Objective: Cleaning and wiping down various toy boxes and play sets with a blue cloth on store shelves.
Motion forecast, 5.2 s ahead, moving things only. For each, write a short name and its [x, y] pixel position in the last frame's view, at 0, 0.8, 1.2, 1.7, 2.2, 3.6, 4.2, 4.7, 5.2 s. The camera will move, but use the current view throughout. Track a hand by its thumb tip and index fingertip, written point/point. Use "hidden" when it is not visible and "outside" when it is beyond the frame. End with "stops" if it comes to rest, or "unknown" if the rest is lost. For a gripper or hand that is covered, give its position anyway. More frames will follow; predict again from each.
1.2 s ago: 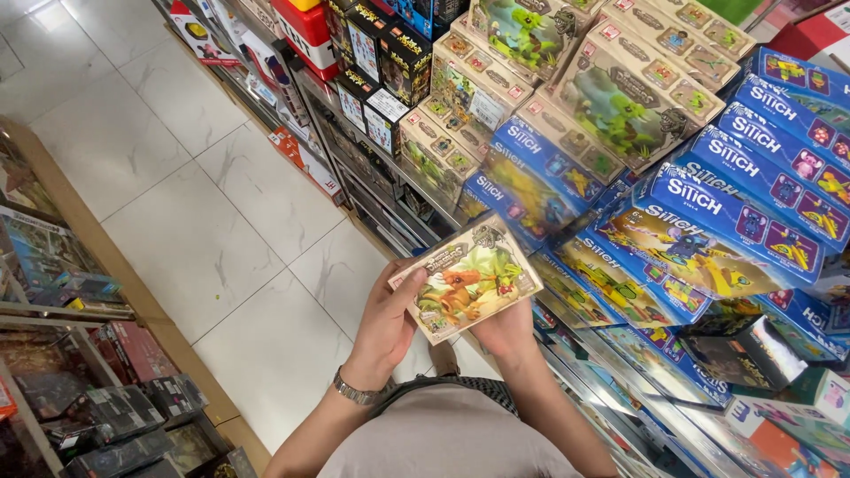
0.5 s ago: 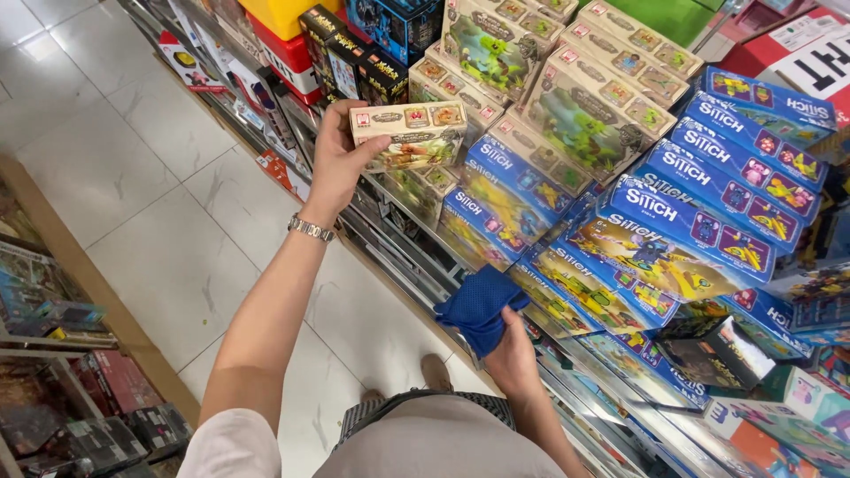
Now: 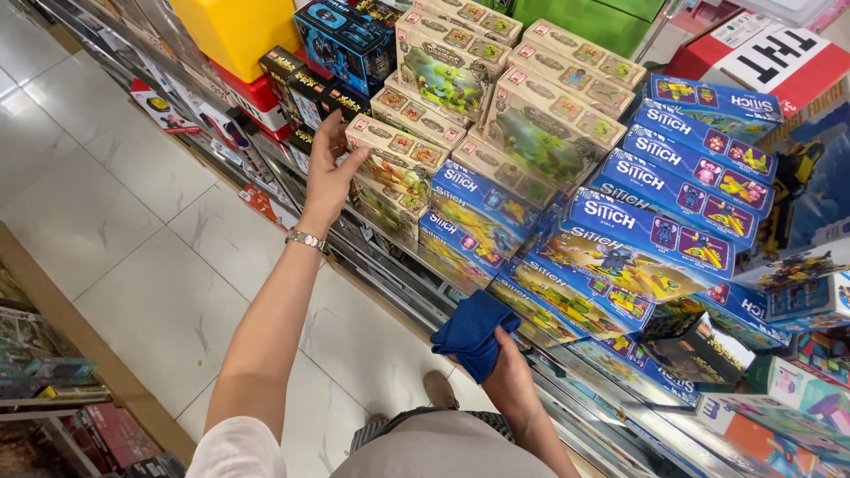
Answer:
beige toy box with green dinosaur: [446, 69] [465, 68] [446, 69] [364, 124] [412, 298] [393, 307] [399, 343] [323, 210] [420, 80]
blue cloth: [474, 333] [475, 329] [479, 326] [463, 328] [383, 335] [449, 288] [444, 264] [436, 322] [458, 339]
left hand: [368, 150]/[344, 111] [442, 77]/outside [411, 89]/[404, 33] [360, 165]/[312, 131] [405, 346]/[389, 316] [400, 336]/[376, 310] [358, 330]/[362, 305] [305, 211]/[258, 168] [397, 54]/[379, 10]
right hand: [498, 326]/[472, 317] [501, 323]/[476, 317] [504, 321]/[478, 315] [484, 324]/[460, 316] [374, 366]/[371, 318] [426, 306]/[448, 262] [467, 291]/[433, 287] [469, 308]/[438, 306] [490, 333]/[460, 327]

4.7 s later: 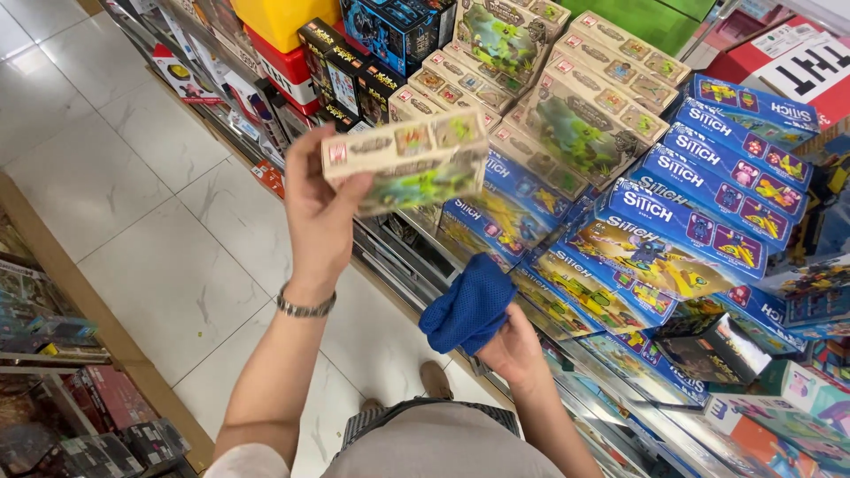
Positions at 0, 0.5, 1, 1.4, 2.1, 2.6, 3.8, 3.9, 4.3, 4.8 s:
beige toy box with green dinosaur: [405, 163] [501, 54] [495, 53] [514, 46] stops
beige toy box with green dinosaur: [586, 122] [586, 122] [586, 122] [586, 122] [593, 130] [510, 136] [438, 278] [433, 287] [422, 253] [446, 286]
blue cloth: [467, 305] [485, 326] [481, 330] [474, 322] [472, 325] [478, 316] [469, 271] [467, 271] [448, 293] [527, 247]
left hand: [367, 175]/[329, 129] [466, 36]/outside [460, 33]/outside [557, 146]/[562, 72] [547, 130]/[552, 68] [472, 171]/[458, 115] [435, 306]/[413, 274] [428, 299]/[405, 276] [385, 288]/[363, 272] [395, 291]/[388, 267]
right hand: [502, 295]/[471, 290] [518, 324]/[488, 315] [512, 329]/[485, 321] [504, 319]/[476, 313] [503, 320]/[475, 315] [503, 318]/[480, 305] [448, 287]/[463, 248] [440, 291]/[457, 253] [429, 317]/[447, 275] [529, 253]/[491, 242]

